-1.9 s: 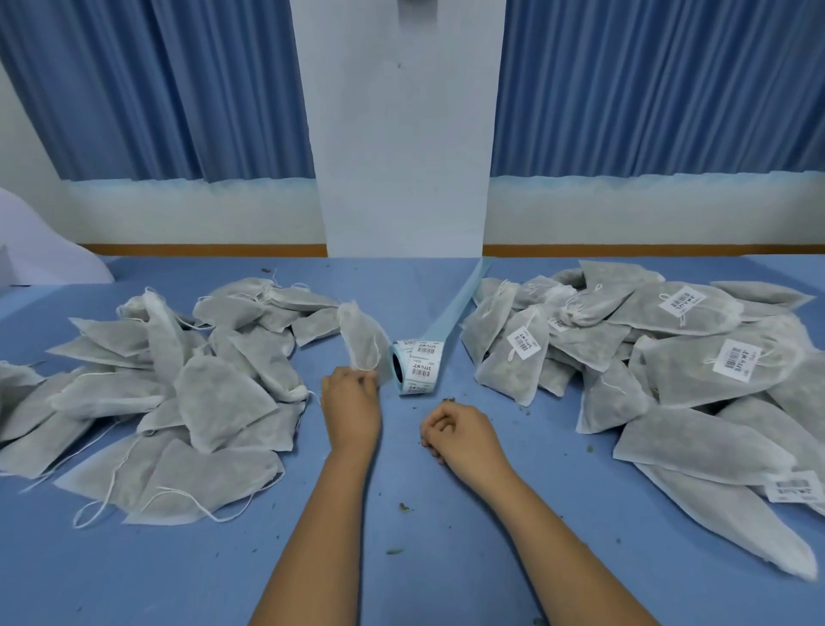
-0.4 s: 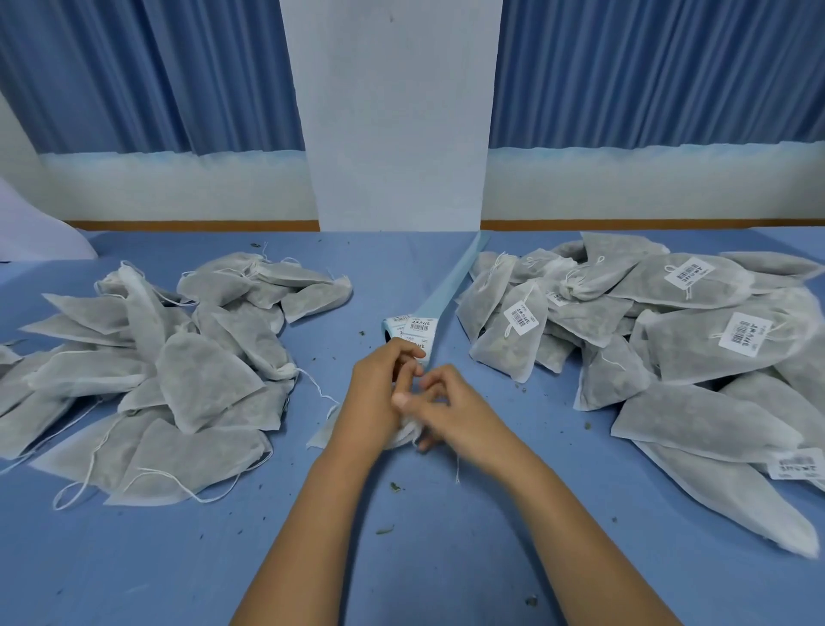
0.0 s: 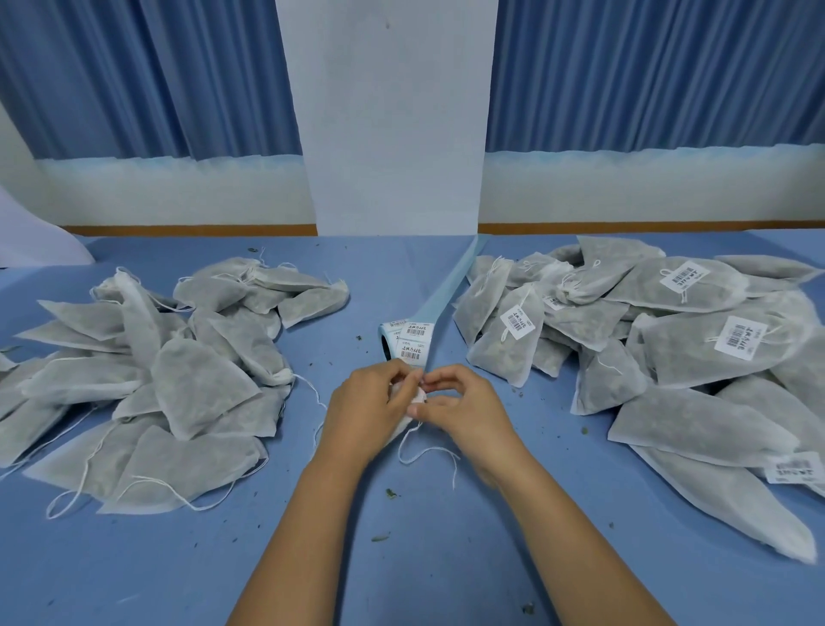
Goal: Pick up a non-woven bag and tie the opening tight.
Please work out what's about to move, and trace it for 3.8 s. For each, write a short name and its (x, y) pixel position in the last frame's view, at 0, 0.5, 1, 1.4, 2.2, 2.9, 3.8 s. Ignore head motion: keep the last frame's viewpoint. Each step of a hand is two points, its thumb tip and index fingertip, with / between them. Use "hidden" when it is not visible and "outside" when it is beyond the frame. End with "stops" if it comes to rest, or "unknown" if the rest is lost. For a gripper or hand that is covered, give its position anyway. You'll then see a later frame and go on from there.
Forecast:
white non-woven drawstring bag: (393, 430) (368, 427) (379, 443) (370, 451) (377, 445) (384, 455) (375, 466)
left hand: (415, 371)/(419, 387) (422, 396)/(414, 402) (427, 385)/(435, 375) (412, 372)/(420, 361) (404, 351)/(410, 359) (435, 371)/(436, 385) (439, 403)/(440, 412)
right hand: (407, 410)/(419, 383) (436, 381)/(423, 397) (456, 363)/(448, 374) (424, 372)/(416, 376) (429, 376)/(424, 388) (434, 370)/(432, 378) (508, 345)/(499, 348)

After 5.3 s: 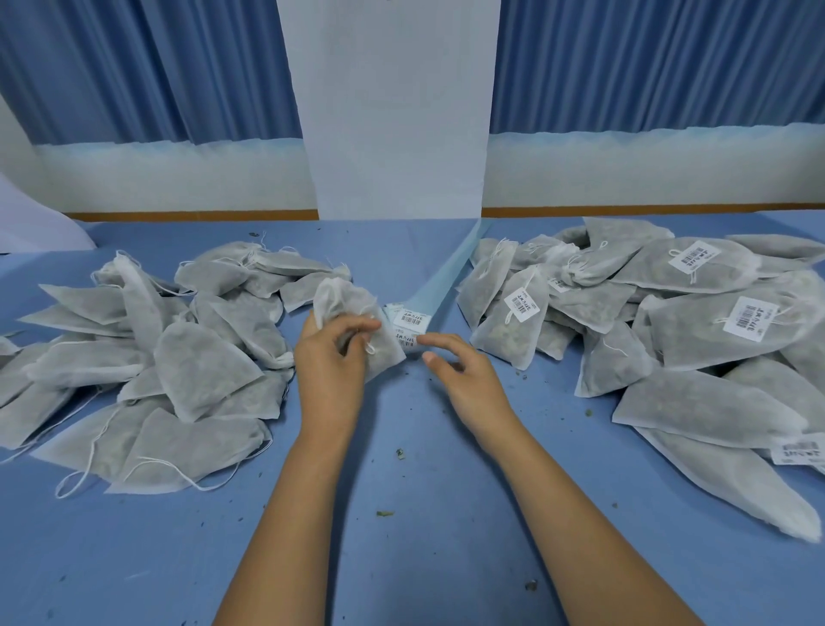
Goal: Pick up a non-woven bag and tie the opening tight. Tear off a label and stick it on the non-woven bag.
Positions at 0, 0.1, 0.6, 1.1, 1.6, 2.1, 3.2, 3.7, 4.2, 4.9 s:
white non-woven drawstring bag: (357, 325) (365, 323) (403, 354) (401, 359) (344, 355) (399, 387) (438, 411) (432, 405) (422, 386) (554, 232)
roll of barcode labels: (407, 329) (410, 329) (398, 304) (393, 304) (396, 308) (399, 304) (399, 304) (399, 304) (399, 304) (421, 313)
white barcode label: (414, 319) (414, 319) (425, 362) (420, 376) (353, 310) (437, 362) (437, 376) (439, 379) (426, 369) hidden
left hand: (359, 334)/(379, 324) (364, 335)/(385, 327) (422, 365)/(417, 351) (415, 364)/(416, 369) (335, 311)/(349, 326) (426, 351)/(426, 356) (454, 402)/(455, 335) (431, 389)/(447, 335) (419, 343)/(384, 281) (413, 329)/(403, 284)
right hand: (424, 354)/(412, 337) (423, 356)/(413, 344) (425, 367)/(434, 356) (426, 373)/(427, 369) (448, 343)/(446, 327) (443, 355)/(441, 356) (439, 370)/(439, 363) (427, 371)/(455, 340) (428, 370)/(429, 376) (502, 328)/(493, 326)

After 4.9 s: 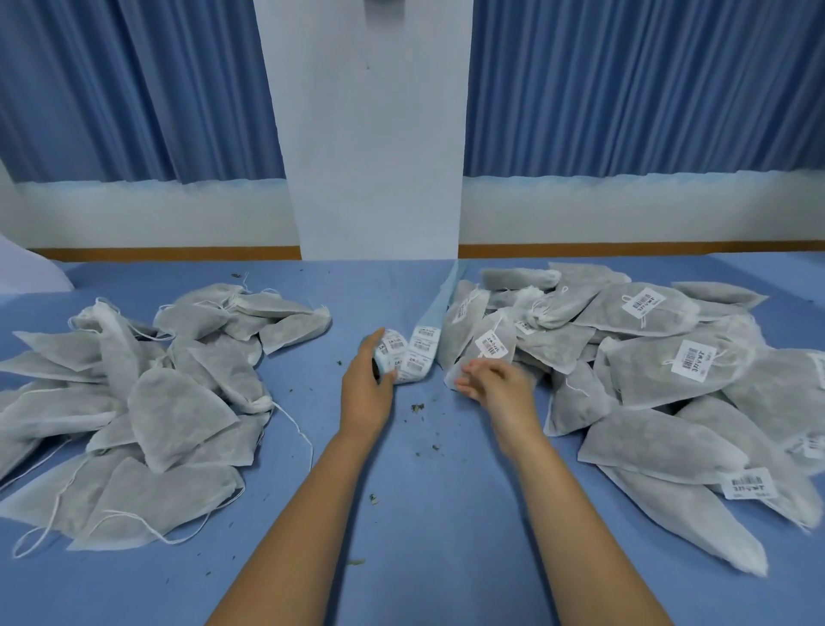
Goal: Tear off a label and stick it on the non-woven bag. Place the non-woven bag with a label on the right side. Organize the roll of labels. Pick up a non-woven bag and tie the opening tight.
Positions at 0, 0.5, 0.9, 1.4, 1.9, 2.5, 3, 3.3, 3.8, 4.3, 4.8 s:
white non-woven drawstring bag: (233, 376) (233, 376) (233, 376) (233, 376) (233, 376) (230, 371) (216, 368) (245, 374) (274, 397) (315, 415) (356, 434)
roll of barcode labels: (394, 358) (394, 425) (356, 388) (397, 441) (399, 427) (384, 440) (379, 435) (371, 446) stops
left hand: (388, 372)/(379, 328) (386, 424)/(357, 362) (350, 389)/(313, 354) (375, 409)/(369, 369) (406, 424)/(371, 358) (271, 408)/(274, 400) (282, 418)/(285, 404) (306, 387)/(317, 386) (388, 419)/(396, 381) (350, 388)/(359, 404) (364, 393)/(370, 414)
right hand: (473, 370)/(464, 368) (433, 388)/(453, 375) (418, 414)/(415, 413) (415, 395)/(413, 390) (407, 421)/(415, 380) (395, 436)/(409, 392) (405, 400)/(431, 370) (399, 397)/(393, 389) (367, 414)/(366, 408) (440, 363)/(444, 382) (368, 422)/(363, 403)

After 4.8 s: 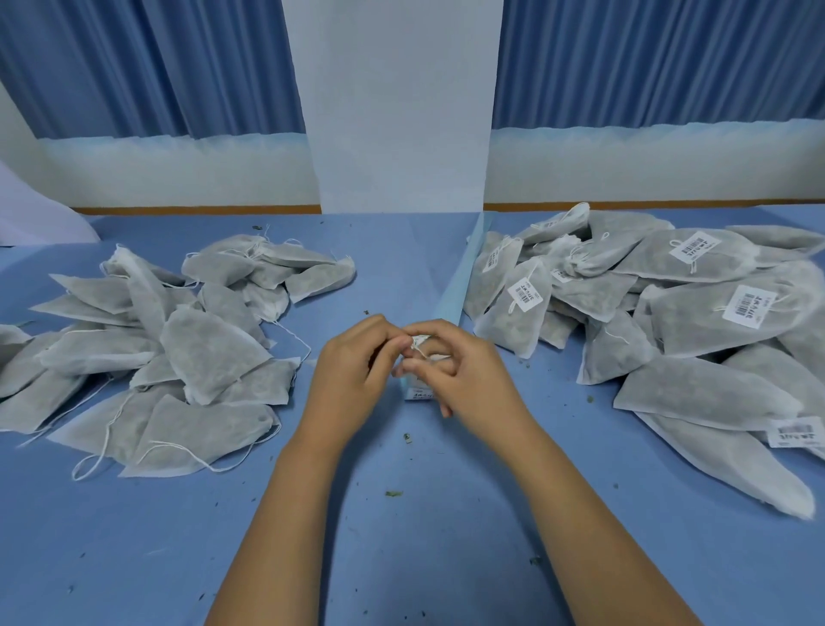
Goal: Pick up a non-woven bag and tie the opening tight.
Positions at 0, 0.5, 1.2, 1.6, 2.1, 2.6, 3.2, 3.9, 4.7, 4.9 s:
white non-woven drawstring bag: (391, 374) (384, 405) (376, 413) (373, 404) (378, 418) (383, 417) (379, 403) (381, 408) (385, 411) (386, 412)
left hand: (400, 332)/(406, 354) (417, 344)/(421, 357) (430, 375)/(431, 374) (406, 338)/(409, 347) (415, 369)/(420, 373) (413, 360)/(416, 367) (405, 337)/(408, 344) (405, 348)/(409, 355) (410, 341)/(411, 344) (414, 341)/(414, 348)
right hand: (405, 361)/(400, 342) (464, 317)/(456, 320) (433, 336)/(433, 341) (423, 346)/(419, 353) (437, 329)/(433, 334) (440, 323)/(440, 329) (414, 347)/(425, 356) (420, 342)/(419, 345) stops

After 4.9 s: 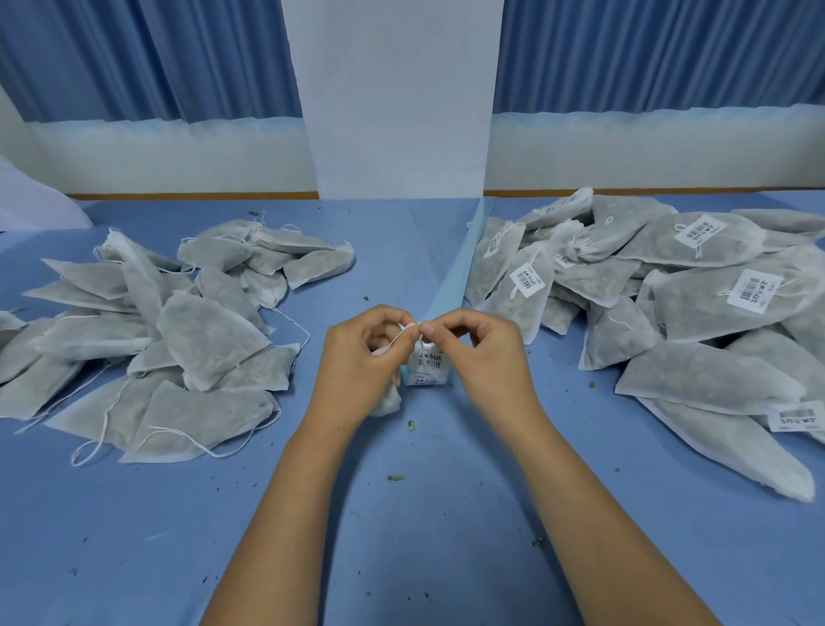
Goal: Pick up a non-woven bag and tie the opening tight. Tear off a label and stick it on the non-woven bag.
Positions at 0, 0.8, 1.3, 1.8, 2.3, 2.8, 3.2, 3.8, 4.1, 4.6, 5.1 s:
white non-woven drawstring bag: (389, 396) (392, 403) (382, 433) (370, 370) (407, 364) (422, 387) (409, 364) (369, 301) (393, 309) (392, 316) (390, 319)
white barcode label: hidden hidden hidden hidden hidden hidden hidden (418, 320) (421, 325) (418, 340) (414, 342)
left hand: (416, 326)/(417, 333) (415, 326)/(410, 349) (422, 352)/(407, 370) (348, 295)/(341, 324) (412, 330)/(416, 327) (433, 356)/(411, 351) (408, 339)/(418, 317) (356, 333)/(385, 305) (410, 334)/(414, 321) (411, 341)/(414, 340) (409, 344)/(422, 337)
right hand: (420, 324)/(419, 336) (423, 321)/(425, 327) (495, 290)/(488, 295) (382, 357)/(379, 363) (417, 333)/(411, 338) (423, 326)/(420, 323) (463, 305)/(459, 305) (437, 334)/(434, 339) (422, 346)/(427, 342) (418, 347)/(419, 342) (421, 351)/(417, 347)

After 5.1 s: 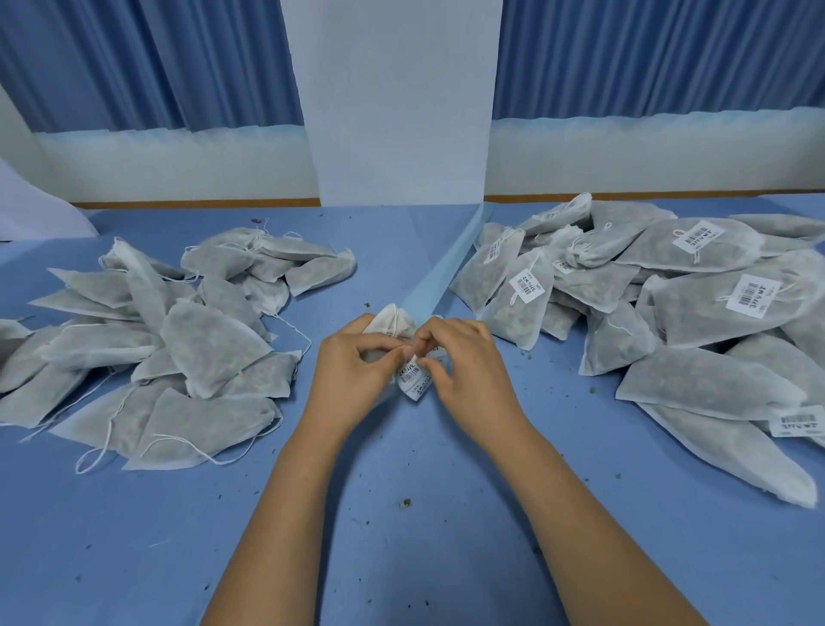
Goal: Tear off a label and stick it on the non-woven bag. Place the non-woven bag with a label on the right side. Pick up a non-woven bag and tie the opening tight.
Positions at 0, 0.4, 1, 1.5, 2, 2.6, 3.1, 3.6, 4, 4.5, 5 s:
white non-woven drawstring bag: (389, 327) (339, 362) (393, 394) (412, 387) (420, 401) (446, 377) (556, 371) (616, 298) (600, 323) stops
white non-woven drawstring bag: (266, 377) (266, 377) (266, 377) (266, 377) (266, 377) (266, 377) (266, 377) (266, 377) (266, 377) (233, 383) (329, 346)
roll of barcode labels: (415, 373) (417, 357) (424, 339) stops
white barcode label: (414, 348) (342, 309) (427, 354) (423, 329) (419, 356) (446, 351) (566, 338) (644, 280) (611, 305) stops
left hand: (409, 350)/(421, 344) (322, 314)/(333, 311) (411, 339)/(416, 340) (420, 365)/(430, 318) (439, 384)/(439, 315) (439, 331)/(416, 286) (568, 339)/(539, 315) (614, 313)/(585, 299) (468, 319)/(494, 306) (290, 378)/(286, 355) (284, 311)/(294, 354)
right hand: (421, 358)/(416, 354) (435, 347)/(435, 347) (428, 336)/(424, 339) (447, 327)/(447, 323) (442, 354)/(434, 357) (450, 341)/(455, 348) (580, 377)/(572, 361) (631, 328)/(624, 327) (456, 338)/(456, 344) (397, 400)/(389, 414) (375, 389)/(386, 347)

